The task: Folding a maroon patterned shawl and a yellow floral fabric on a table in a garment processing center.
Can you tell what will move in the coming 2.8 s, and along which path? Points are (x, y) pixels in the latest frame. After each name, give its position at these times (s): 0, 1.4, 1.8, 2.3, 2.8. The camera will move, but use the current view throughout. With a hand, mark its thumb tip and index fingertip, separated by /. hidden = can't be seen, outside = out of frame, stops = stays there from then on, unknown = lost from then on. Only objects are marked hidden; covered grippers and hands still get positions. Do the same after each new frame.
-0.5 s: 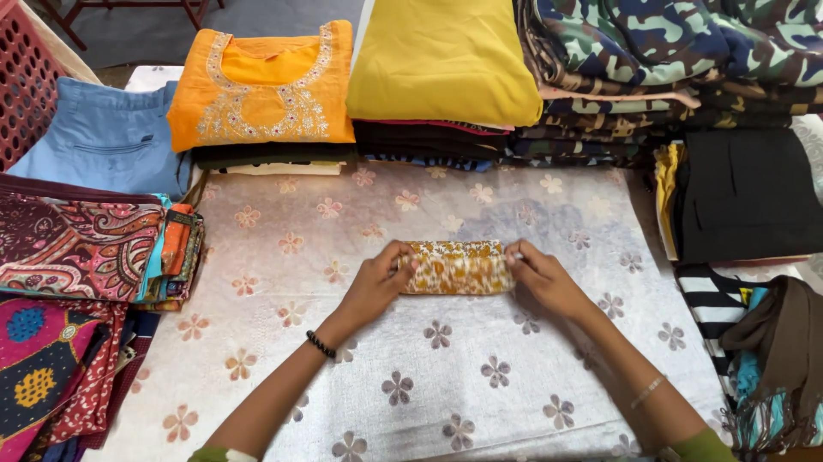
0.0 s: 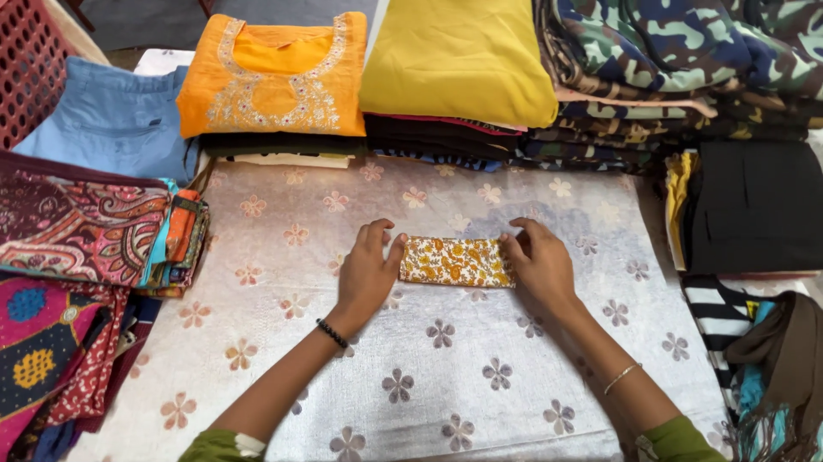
yellow floral folded fabric: (457, 262) (61, 177) (62, 200) (85, 198) outside
left hand: (404, 240)/(391, 227) (433, 266)/(431, 248) (432, 265)/(428, 256) (442, 266)/(439, 242) (450, 265)/(447, 243)
right hand: (501, 240)/(507, 231) (108, 172)/(110, 166) (99, 185)/(96, 146) (88, 190)/(64, 159) outside

